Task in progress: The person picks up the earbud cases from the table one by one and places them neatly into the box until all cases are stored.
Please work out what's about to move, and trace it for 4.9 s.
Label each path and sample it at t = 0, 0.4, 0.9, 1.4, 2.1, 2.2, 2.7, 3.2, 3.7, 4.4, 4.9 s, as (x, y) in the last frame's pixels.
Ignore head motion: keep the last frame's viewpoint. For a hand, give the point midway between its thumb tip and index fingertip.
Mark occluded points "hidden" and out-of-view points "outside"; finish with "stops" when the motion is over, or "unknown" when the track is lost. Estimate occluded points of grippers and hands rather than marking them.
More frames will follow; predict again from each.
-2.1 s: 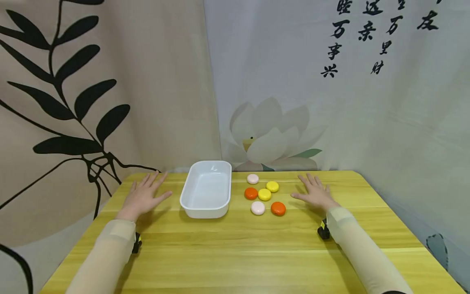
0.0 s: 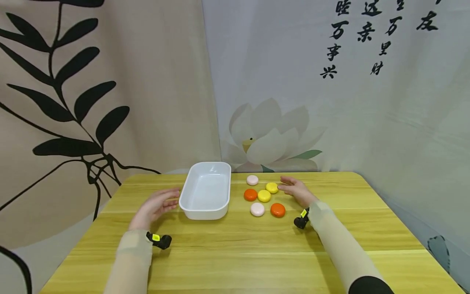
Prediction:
yellow round earbud case: (272, 188) (272, 188) (272, 188) (271, 186) (271, 186) (270, 186) (270, 187) (271, 186) (275, 184) (275, 178) (272, 176)
right hand: (275, 182) (271, 183) (267, 184) (266, 185) (265, 185) (264, 185) (264, 186) (265, 185) (268, 182) (269, 177) (266, 175)

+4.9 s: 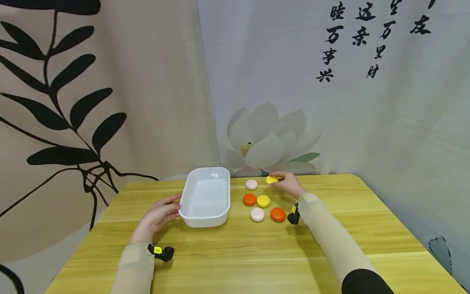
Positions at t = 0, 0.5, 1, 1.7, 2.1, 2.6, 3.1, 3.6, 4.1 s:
yellow round earbud case: (272, 180) (272, 177) (271, 175) (271, 168) (272, 165) (269, 164) (266, 164) (263, 163) (258, 159)
right hand: (265, 179) (265, 176) (265, 174) (264, 167) (265, 165) (263, 163) (260, 163) (256, 162) (252, 160)

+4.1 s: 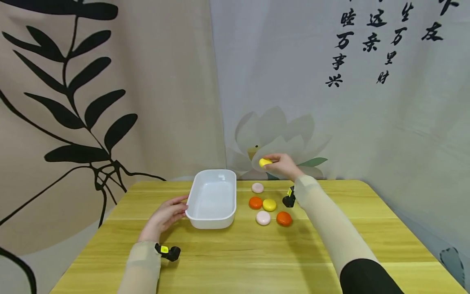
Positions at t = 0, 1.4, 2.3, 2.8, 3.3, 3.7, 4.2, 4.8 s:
yellow round earbud case: (265, 163) (257, 157) (252, 156) (244, 157) (235, 157) (233, 158) (229, 160) (222, 164)
right hand: (259, 162) (251, 156) (245, 155) (238, 156) (229, 156) (227, 158) (223, 160) (217, 164)

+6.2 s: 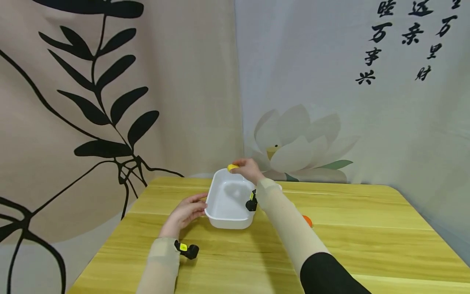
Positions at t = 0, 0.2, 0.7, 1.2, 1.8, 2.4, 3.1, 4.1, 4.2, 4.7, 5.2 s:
yellow round earbud case: (233, 167) (232, 169) (232, 172) (232, 174) (232, 179) (232, 179) (226, 185) stops
right hand: (227, 167) (227, 169) (226, 172) (227, 174) (227, 178) (227, 179) (226, 180) (223, 169) (225, 167) (245, 166) (284, 178)

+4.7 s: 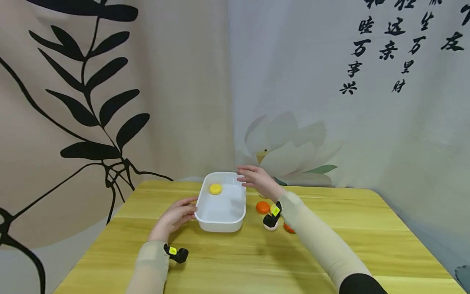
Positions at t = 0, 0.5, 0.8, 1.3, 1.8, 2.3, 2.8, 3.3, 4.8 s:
orange round earbud case: (289, 227) (289, 227) (289, 227) (289, 227) (289, 227) (289, 227) (293, 224) (293, 225) (293, 212)
right hand: (235, 170) (273, 181) (284, 194) (290, 206) (289, 213) (286, 219) (285, 221) (286, 223) (286, 210)

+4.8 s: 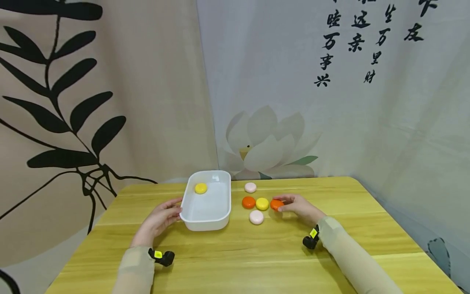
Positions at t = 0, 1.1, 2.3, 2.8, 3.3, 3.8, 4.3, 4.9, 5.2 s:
orange round earbud case: (277, 205) (276, 193) (270, 181) (267, 177) (264, 174) (261, 172) (258, 168) (252, 165) (248, 163)
right hand: (271, 203) (270, 192) (265, 179) (261, 176) (259, 172) (255, 171) (252, 166) (245, 164) (242, 162)

